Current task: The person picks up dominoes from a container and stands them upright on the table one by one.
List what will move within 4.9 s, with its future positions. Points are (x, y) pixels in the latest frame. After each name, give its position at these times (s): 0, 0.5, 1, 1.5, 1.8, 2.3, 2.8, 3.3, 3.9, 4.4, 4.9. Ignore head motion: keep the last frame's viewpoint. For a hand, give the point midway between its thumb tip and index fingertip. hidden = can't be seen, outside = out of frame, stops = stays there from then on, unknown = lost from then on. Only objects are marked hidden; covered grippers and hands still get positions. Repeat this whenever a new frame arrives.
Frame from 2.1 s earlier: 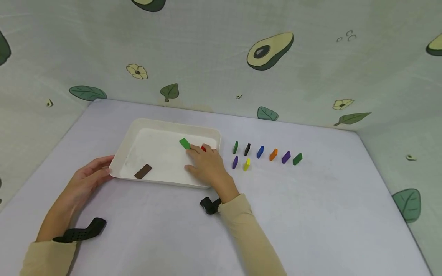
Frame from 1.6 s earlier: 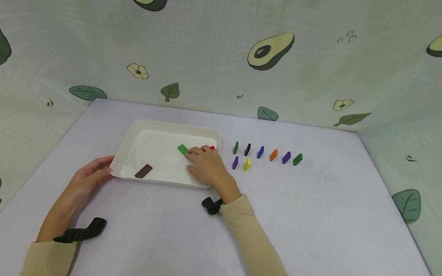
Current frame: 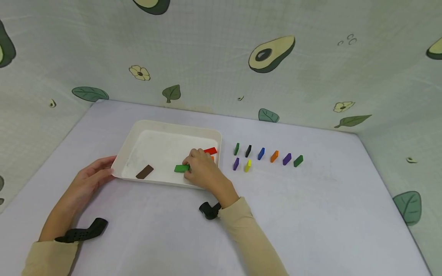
light green domino: (182, 169) (187, 165) (193, 163) (207, 158) (224, 155) (250, 152) (267, 155) (263, 167) stops
right hand: (186, 170) (188, 166) (198, 164) (215, 160) (232, 159) (260, 155) (277, 157) (272, 166) (267, 167) stops

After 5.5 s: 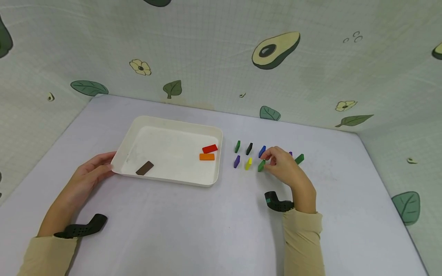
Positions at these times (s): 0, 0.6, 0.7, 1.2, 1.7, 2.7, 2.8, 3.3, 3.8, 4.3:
red domino: (210, 149) (210, 149) (210, 149) (210, 149) (210, 149) (204, 151) (204, 153) (203, 161) (200, 171) (199, 172)
orange domino: (207, 156) (207, 156) (207, 156) (207, 156) (207, 156) (203, 157) (202, 158) (202, 169) (200, 179) (196, 180)
right hand: (268, 163) (260, 156) (254, 154) (222, 159) (209, 159) (202, 154) (201, 155) (203, 161) (200, 171) (197, 176)

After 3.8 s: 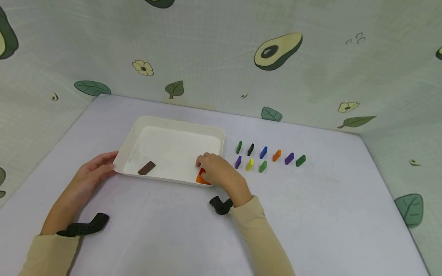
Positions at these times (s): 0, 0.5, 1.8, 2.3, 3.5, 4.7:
red domino: (202, 171) (200, 173) (199, 173) (200, 170) (216, 155) (270, 151)
right hand: (201, 172) (198, 176) (197, 175) (198, 175) (214, 158) (273, 150)

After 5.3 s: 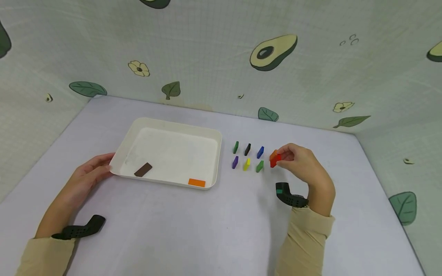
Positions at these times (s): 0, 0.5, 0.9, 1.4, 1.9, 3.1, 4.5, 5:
red domino: (276, 160) (277, 165) (275, 168) stops
right hand: (281, 160) (282, 165) (281, 168) (279, 169) (279, 170) (278, 170) (277, 160) (254, 149)

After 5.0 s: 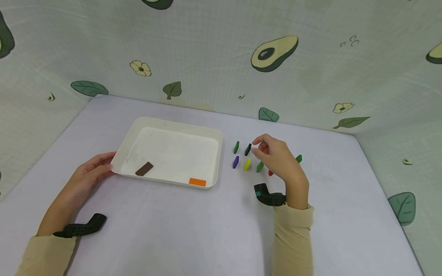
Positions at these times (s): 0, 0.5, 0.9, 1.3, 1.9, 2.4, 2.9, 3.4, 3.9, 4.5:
brown domino: (144, 169) (144, 169) (144, 169) (144, 169) (144, 169) (144, 170) (144, 171) (148, 170) (159, 167) (177, 161)
right hand: (254, 149) (221, 151) (195, 159) (166, 167) (147, 168) (149, 168) (151, 170) (154, 170) (164, 167) (181, 162)

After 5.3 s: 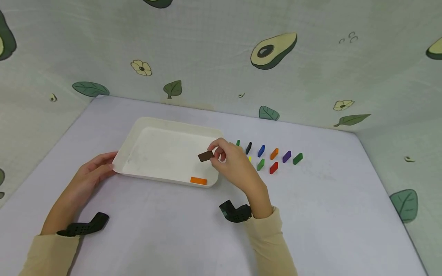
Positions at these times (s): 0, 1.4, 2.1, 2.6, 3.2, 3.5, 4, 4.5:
brown domino: (206, 156) (279, 149) (293, 159) (291, 168) (287, 170) stops
right hand: (211, 156) (289, 149) (302, 159) (299, 168) (296, 169) stops

